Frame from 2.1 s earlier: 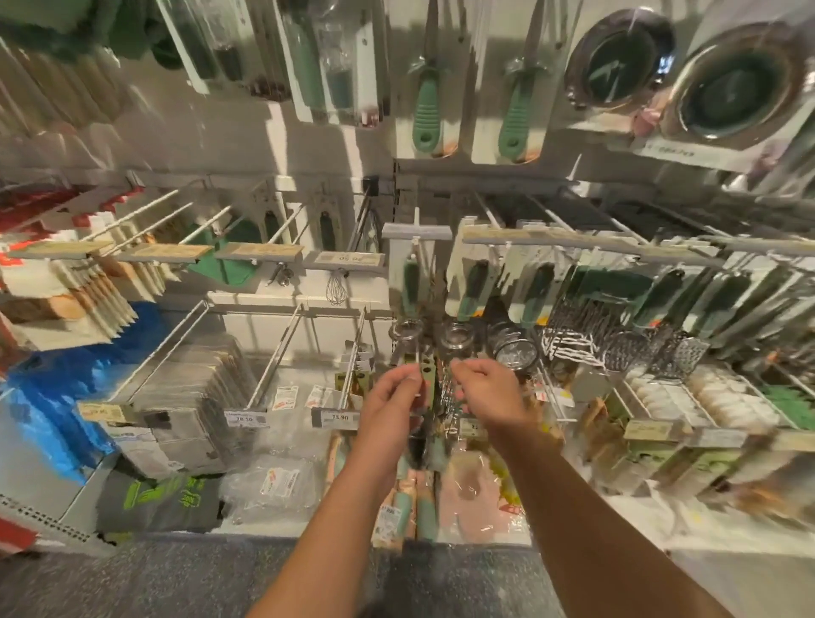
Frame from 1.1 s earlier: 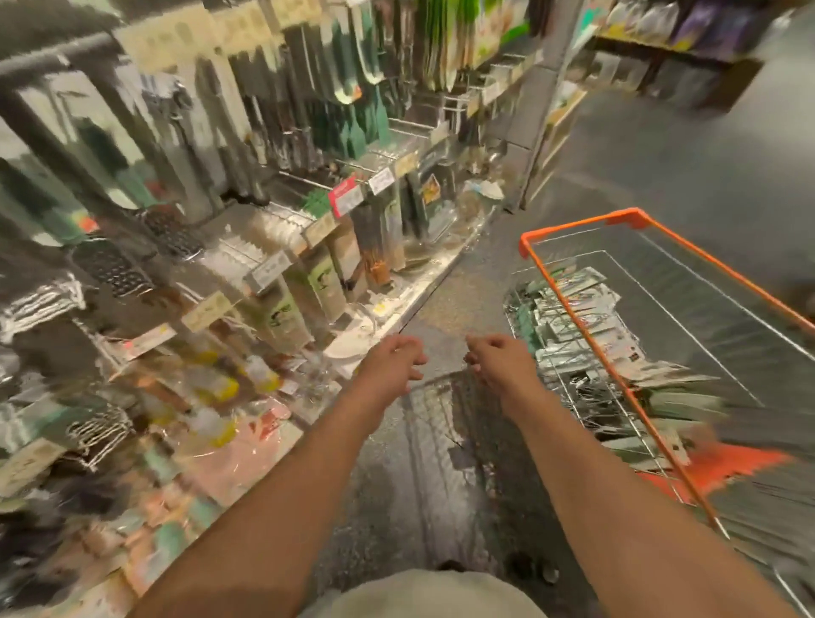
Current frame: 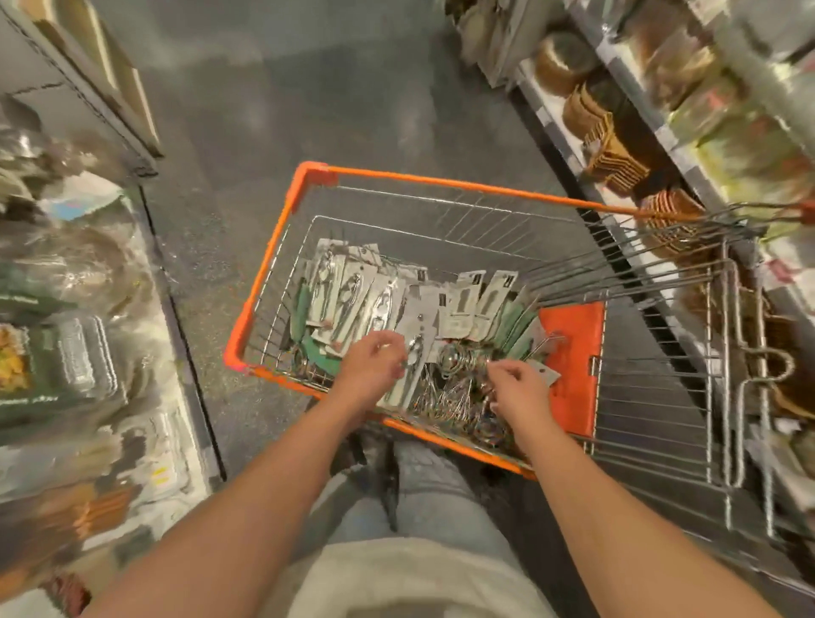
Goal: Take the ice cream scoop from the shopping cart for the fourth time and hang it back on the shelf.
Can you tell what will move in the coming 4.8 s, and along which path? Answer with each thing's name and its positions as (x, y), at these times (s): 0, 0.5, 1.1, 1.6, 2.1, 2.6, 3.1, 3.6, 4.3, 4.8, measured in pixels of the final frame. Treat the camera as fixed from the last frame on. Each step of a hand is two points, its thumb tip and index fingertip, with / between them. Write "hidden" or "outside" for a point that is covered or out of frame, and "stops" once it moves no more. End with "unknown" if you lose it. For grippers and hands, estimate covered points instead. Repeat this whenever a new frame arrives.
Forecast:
green-handled metal scoop on card: hidden hidden hidden (518, 315) (499, 323) (517, 315) (526, 300) (368, 360) outside outside
green-handled metal scoop on card: hidden hidden hidden (502, 318) (481, 314) (496, 317) (490, 307) (335, 375) outside outside
left hand: (400, 347)/(407, 344) (474, 322)/(464, 323) (524, 321)/(465, 307) (484, 322)/(452, 326) (492, 303)/(441, 321) (505, 312)/(440, 317) (487, 298)/(459, 315) (313, 390)/(337, 363) outside outside
right hand: (490, 363)/(489, 366) (527, 341)/(528, 341) (527, 329)/(517, 334) (517, 326)/(505, 333) (489, 321)/(498, 334) (498, 316)/(502, 313) (505, 305)/(496, 301) (348, 375)/(346, 338) outside outside

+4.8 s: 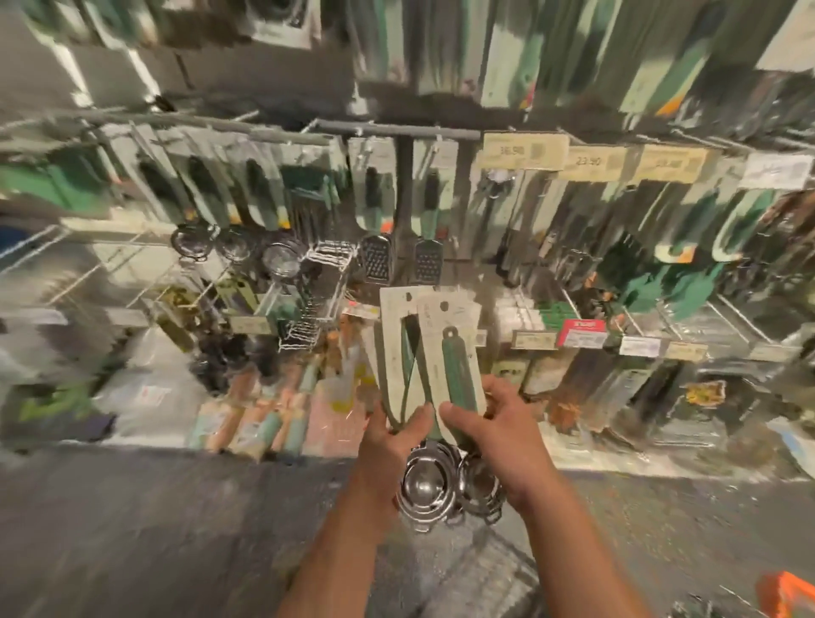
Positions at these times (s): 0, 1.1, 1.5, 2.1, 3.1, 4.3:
green-handled metal scoop on card: (462, 401) (110, 301) (115, 243) (112, 216) (112, 186) hidden
green-handled metal scoop on card: (430, 408) (24, 333) (43, 279) (45, 245) (51, 268) (101, 238)
green-handled metal scoop on card: hidden (14, 330) (27, 282) (37, 247) (35, 262) (64, 256)
left hand: (441, 400)/(426, 381) (40, 343)/(38, 339) (56, 286)/(66, 287) (52, 252)/(63, 254) (43, 262)/(70, 263) (63, 237)/(78, 240)
right hand: (444, 410)/(454, 384) (94, 292)/(125, 283) (103, 235)/(130, 230) (114, 203)/(136, 203) (66, 247)/(75, 251) (121, 228)/(119, 215)

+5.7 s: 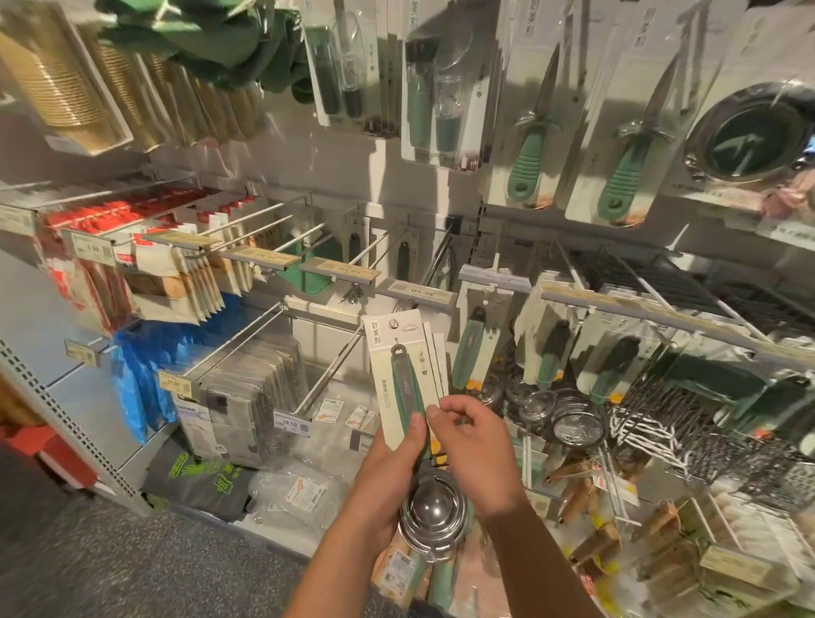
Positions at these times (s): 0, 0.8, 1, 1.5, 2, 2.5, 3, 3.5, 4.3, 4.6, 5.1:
green-handled metal scoop on card: (413, 420) (458, 427) (468, 429) (478, 397) (468, 324) (468, 324) hidden hidden hidden hidden hidden
green-handled metal scoop on card: (432, 395) (405, 429) (402, 428) (401, 431) (397, 430) (416, 432) (454, 426) (475, 398) (481, 351) (481, 351) hidden
green-handled metal scoop on card: hidden (421, 410) (419, 409) (418, 408) (416, 407) (397, 416) (413, 422) (413, 423) (423, 427) (425, 426) (461, 400)
left hand: (426, 416)/(427, 398) (402, 412)/(411, 405) (396, 406)/(395, 399) (393, 410)/(389, 399) (393, 408)/(396, 400) (419, 410)/(415, 403) (420, 414)/(418, 397) (417, 414)/(415, 394) (426, 419)/(424, 399) (424, 414)/(427, 401) (424, 417)/(429, 404)
right hand: (428, 406)/(428, 408) (475, 407)/(473, 411) (488, 412)/(485, 418) (501, 383)/(496, 391) (473, 412)/(470, 404) (438, 420)/(438, 414) (473, 411)/(462, 409) (498, 381)/(495, 380) (448, 399)/(440, 397) (447, 413)/(437, 413) (487, 384)/(479, 380)

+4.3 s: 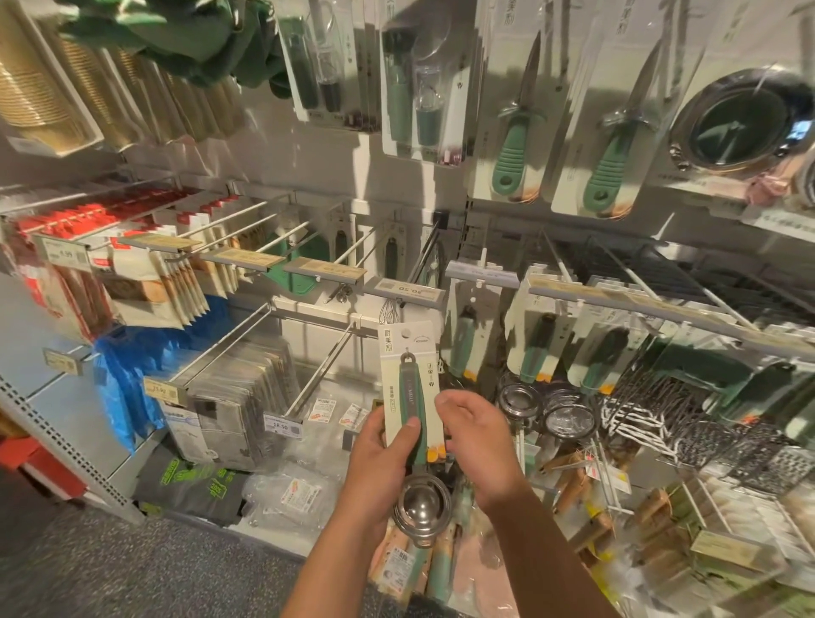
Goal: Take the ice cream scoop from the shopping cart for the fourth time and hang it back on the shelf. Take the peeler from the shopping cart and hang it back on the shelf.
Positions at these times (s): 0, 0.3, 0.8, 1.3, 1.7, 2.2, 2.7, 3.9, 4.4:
green-handled metal scoop on card: (414, 427) (416, 426) (452, 398) (467, 388) (468, 357) (460, 332) (460, 332) hidden hidden
left hand: (417, 418)/(415, 398) (414, 414)/(417, 399) (415, 416)/(420, 403) (409, 416)/(415, 405) (404, 412)/(411, 402) (402, 412)/(408, 403) (487, 498)/(496, 495) unknown
right hand: (439, 397)/(431, 395) (438, 411)/(428, 412) (477, 381)/(469, 377) (494, 368)/(490, 366) (495, 342)/(490, 360) (466, 404)/(461, 410) (547, 549)/(544, 576) unknown

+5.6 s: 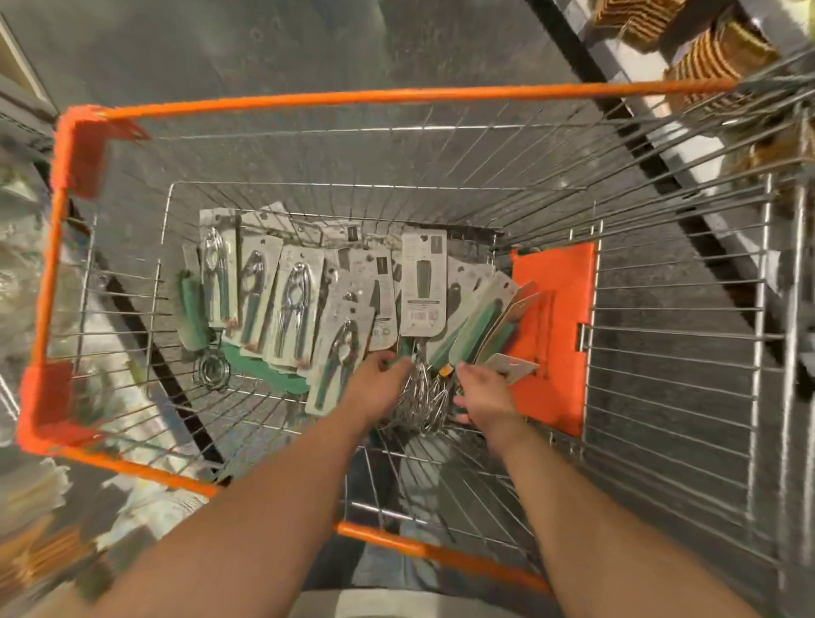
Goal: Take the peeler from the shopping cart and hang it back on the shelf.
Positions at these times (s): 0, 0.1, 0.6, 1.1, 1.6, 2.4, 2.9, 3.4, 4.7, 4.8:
orange-rimmed wire shopping cart: (407, 312) (407, 312) (451, 382) (514, 461) (613, 591) outside outside outside stops
green-handled metal scoop on card: (195, 319) (195, 319) (195, 319) (195, 319) (195, 319) (195, 319) (195, 319) (195, 319) outside outside
left hand: (408, 355)/(398, 358) (407, 355)/(398, 355) (341, 446)/(314, 480) (365, 564)/(347, 599) outside outside outside outside outside outside
right hand: (458, 364)/(447, 375) (459, 363)/(451, 371) (394, 457)/(395, 478) (422, 595)/(459, 616) outside outside outside outside outside outside

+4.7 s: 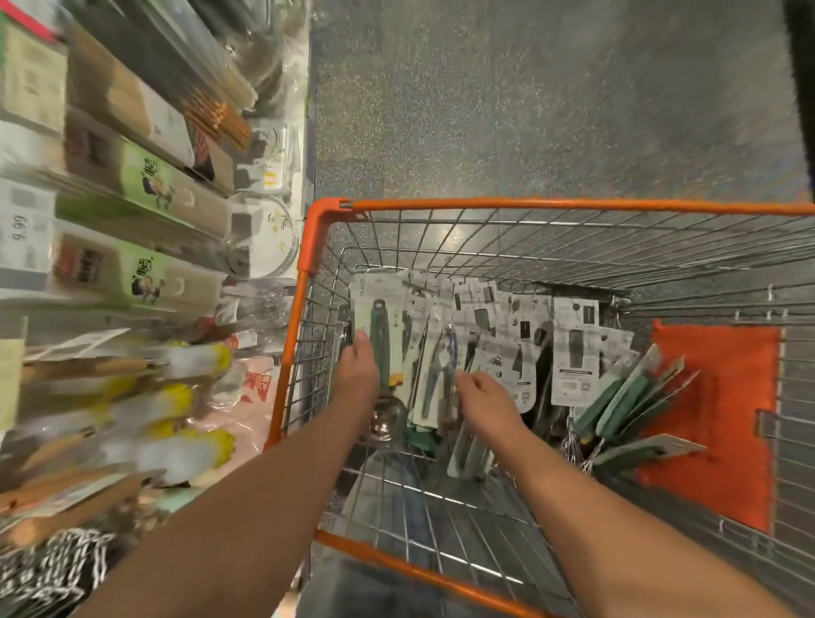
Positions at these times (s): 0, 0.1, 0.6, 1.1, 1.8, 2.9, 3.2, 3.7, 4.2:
green-handled metal scoop on card: (381, 357) (378, 345) (384, 343) (396, 346) (423, 357) (322, 390) outside hidden hidden
bunch of carded green nutcrackers: (433, 363) (433, 363) (427, 358) (445, 358) (477, 380) (392, 362) (64, 613) hidden hidden
left hand: (364, 333)/(364, 347) (383, 330)/(355, 340) (392, 344)/(363, 346) (410, 351)/(371, 340) (435, 369)/(402, 349) (360, 382)/(349, 356) outside/(59, 578) unknown
right hand: (460, 367)/(455, 388) (451, 361)/(458, 366) (428, 357)/(464, 360) (433, 351)/(461, 356) (496, 399)/(498, 401) (397, 313)/(388, 299) (68, 534)/(33, 520) unknown

